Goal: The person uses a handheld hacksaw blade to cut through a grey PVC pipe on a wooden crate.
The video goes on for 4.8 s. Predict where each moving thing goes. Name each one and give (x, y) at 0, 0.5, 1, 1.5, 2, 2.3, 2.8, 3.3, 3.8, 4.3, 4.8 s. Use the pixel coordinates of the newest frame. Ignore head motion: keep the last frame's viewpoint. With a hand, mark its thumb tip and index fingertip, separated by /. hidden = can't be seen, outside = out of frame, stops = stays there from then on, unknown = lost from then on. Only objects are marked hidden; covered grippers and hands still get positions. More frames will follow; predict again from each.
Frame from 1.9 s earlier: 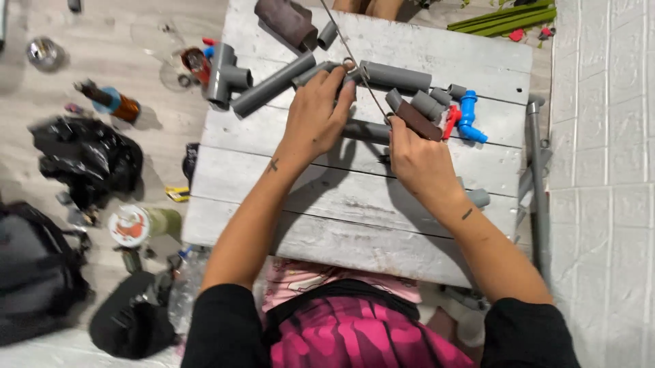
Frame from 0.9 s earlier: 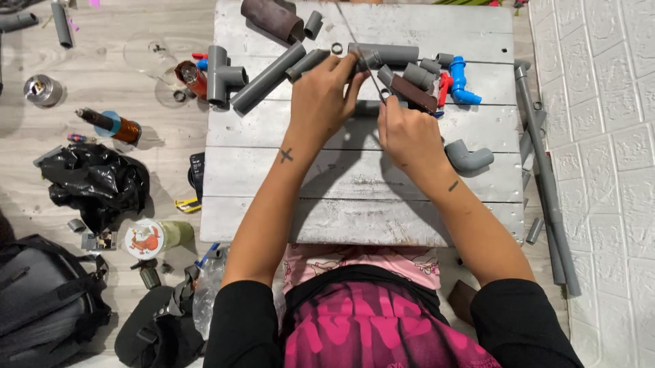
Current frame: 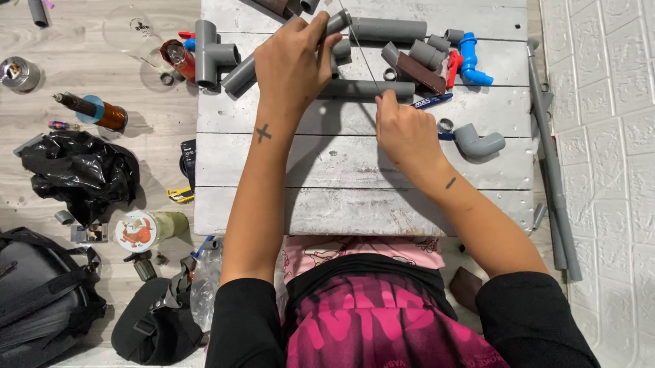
hacksaw blade: (358, 45) (368, 50) (365, 45) (363, 39) (361, 43) (367, 43) (370, 47) (374, 50) (367, 53) (379, 56) (392, 58)
narrow grey PVC pipe: (332, 25) (344, 37) (327, 18) (338, 30) (333, 28) (343, 30) (311, 8) (355, 43) (337, 31) (249, 27) (376, 59)
left hand: (333, 30)/(323, 18) (348, 43)/(338, 23) (328, 25)/(322, 8) (341, 37)/(332, 17) (335, 35)/(327, 19) (344, 37)/(337, 19) (313, 18)/outside (357, 49)/(351, 33) (339, 35)/(333, 23) (260, 14)/(254, 26) (375, 66)/(369, 50)
right hand: (380, 102)/(390, 113) (382, 93)/(390, 101) (383, 91)/(391, 96) (384, 87)/(393, 91) (386, 88)/(392, 89) (384, 86)/(390, 91) (383, 96)/(393, 102) (387, 85)/(394, 90) (385, 93)/(396, 94) (390, 104)/(405, 112) (401, 90)/(406, 94)

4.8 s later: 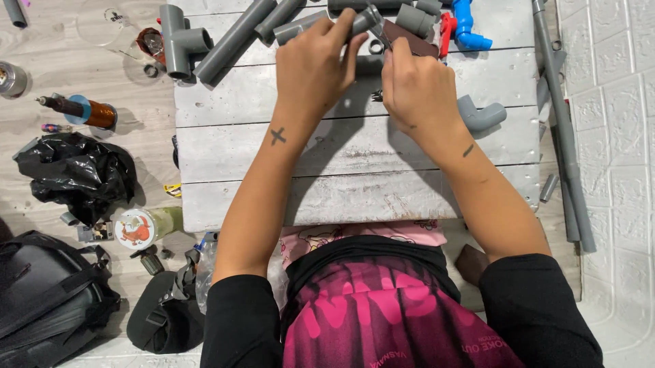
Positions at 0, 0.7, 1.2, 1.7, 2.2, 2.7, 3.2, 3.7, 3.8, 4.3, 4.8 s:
hacksaw blade: (378, 18) (376, 31) (376, 39) (376, 46) (362, 46) (358, 42) (350, 36) (343, 31) (343, 31) (343, 34) (334, 13)
narrow grey PVC pipe: (358, 21) (356, 28) hidden hidden hidden hidden hidden hidden hidden outside outside
left hand: (358, 30)/(349, 12) (358, 33)/(351, 3) (351, 29)/(337, 31) (353, 31)/(341, 32) (326, 24)/(317, 30) (311, 21)/(304, 29) (307, 20)/(298, 23) unknown
right hand: (390, 56)/(396, 59) (384, 58)/(392, 64) (380, 58)/(388, 62) (378, 61)/(387, 70) (371, 73)/(382, 82) (367, 66)/(377, 57) (367, 70)/(377, 70) (370, 63)/(381, 61) (371, 60)/(381, 60) (370, 66)/(382, 68) (369, 59)/(381, 52)

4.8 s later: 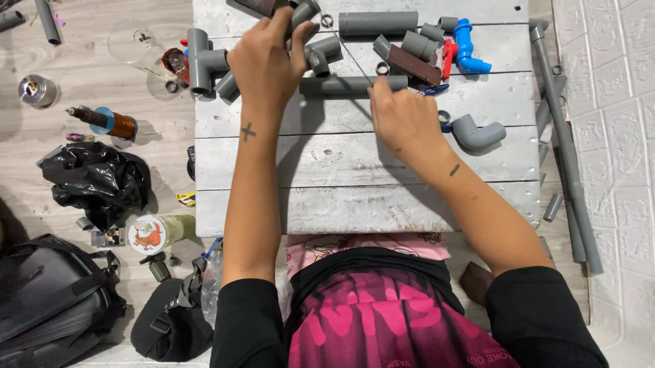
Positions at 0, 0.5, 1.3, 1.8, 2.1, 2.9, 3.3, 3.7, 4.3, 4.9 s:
hacksaw blade: (343, 47) (357, 37) (346, 38) (357, 34) (359, 37) (374, 34) (365, 35) (357, 45) (368, 43) (371, 42)
narrow grey PVC pipe: (299, 15) (336, 33) (303, 10) (330, 22) (334, 26) (326, 21) (321, 18) (327, 20) (336, 22) (337, 22)
left hand: (308, 18)/(292, 13) (339, 37)/(326, 24) (310, 17)/(296, 8) (336, 29)/(322, 15) (339, 32)/(325, 20) (332, 26)/(324, 15) (323, 22)/(322, 7) (292, 13)/outside (325, 23)/(319, 9) (343, 26)/(336, 11)
right hand: (374, 86)/(384, 80) (375, 81)/(386, 82) (377, 84)/(385, 81) (383, 81)/(391, 80) (385, 85)/(391, 88) (389, 74)/(391, 73) (385, 76)/(389, 81) (382, 81)/(386, 79) stops

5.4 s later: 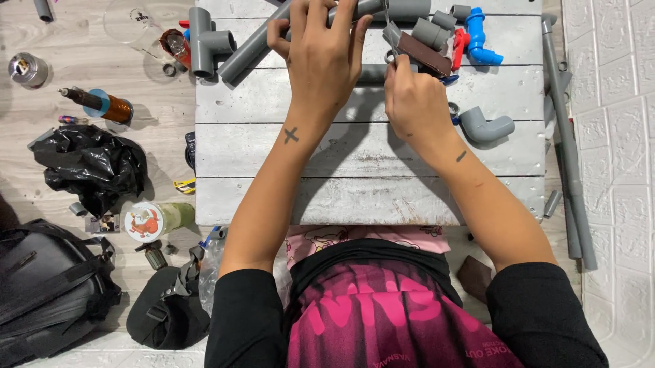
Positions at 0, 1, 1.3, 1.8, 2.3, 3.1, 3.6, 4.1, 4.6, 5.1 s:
hacksaw blade: (388, 22) (370, 28) (372, 29) (371, 27) (374, 26) (373, 29) (378, 32) (372, 32) (352, 40) (362, 33)
narrow grey PVC pipe: (358, 8) (341, 5) (345, 4) (344, 8) (345, 3) (347, 6) (350, 4) (346, 4) (318, 2) (321, 1)
left hand: (367, 11)/outside (358, 5)/outside (359, 6)/outside (361, 9)/outside (356, 6)/outside (357, 9)/outside (356, 7)/outside (356, 4)/outside outside outside
right hand: (392, 71)/(396, 69) (382, 77)/(387, 84) (383, 77)/(389, 83) (381, 80)/(388, 84) (383, 74)/(391, 70) (381, 79)/(387, 91) (383, 79)/(386, 91) (380, 80)/(387, 83) (373, 90)/(384, 97) (378, 84)/(388, 92)

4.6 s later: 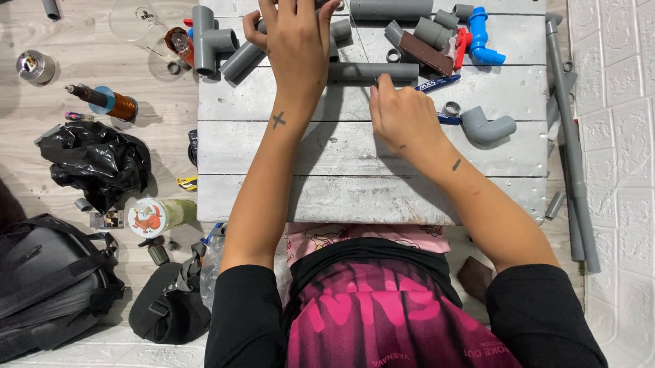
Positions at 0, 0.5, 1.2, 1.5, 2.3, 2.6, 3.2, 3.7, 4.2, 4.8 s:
hacksaw blade: (355, 41) (365, 34) (372, 34) (379, 31) (387, 26) (397, 25) (390, 21) (394, 23) (400, 23) (387, 24)
narrow grey PVC pipe: (321, 2) (324, 1) (337, 2) (348, 4) (358, 6) (371, 15) (367, 15) (374, 16) (356, 5) (355, 8)
left hand: outside outside (352, 2)/outside (357, 3)/outside (369, 11)/outside (383, 19)/outside (379, 18)/outside (381, 26)/(373, 12) (369, 15)/outside (365, 12)/outside
right hand: (376, 90)/(386, 97) (381, 84)/(390, 92) (383, 81)/(390, 85) (381, 76)/(389, 74) (390, 70)/(396, 67) (392, 62)/(397, 66) (388, 63)/(396, 66) (395, 59)/(399, 52) (397, 60)/(398, 51) (393, 61)/(399, 65)

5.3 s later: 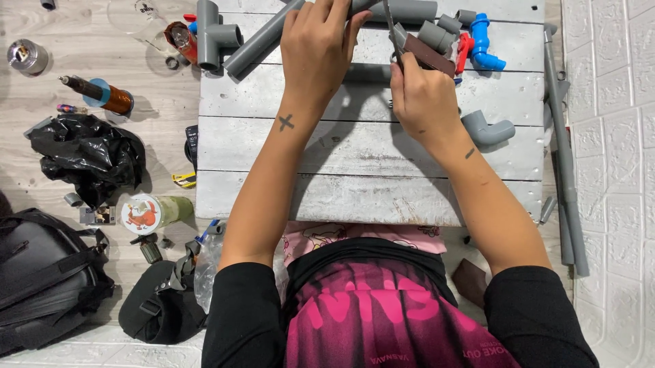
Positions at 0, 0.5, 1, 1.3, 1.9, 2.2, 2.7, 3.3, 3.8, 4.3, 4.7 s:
hacksaw blade: (391, 27) (388, 32) (391, 33) (392, 32) (365, 37) (388, 32) (394, 17) (380, 1) (378, 7) (386, 10) (394, 10)
narrow grey PVC pipe: (357, 5) (355, 5) (361, 6) (366, 9) (366, 6) (366, 5) (365, 3) outside outside outside outside
left hand: (365, 9)/outside (366, 6)/outside (371, 7)/outside (374, 10)/outside outside outside (380, 9)/outside outside outside outside (382, 1)/outside
right hand: (398, 65)/(401, 69) (393, 67)/(398, 73) (391, 72)/(395, 74) (390, 74)/(394, 71) (376, 87)/(384, 95) (389, 74)/(393, 72) (388, 65)/(393, 68) (385, 68)/(386, 73) (391, 70)/(381, 71) (390, 68)/(385, 44) (395, 65)/(395, 38)

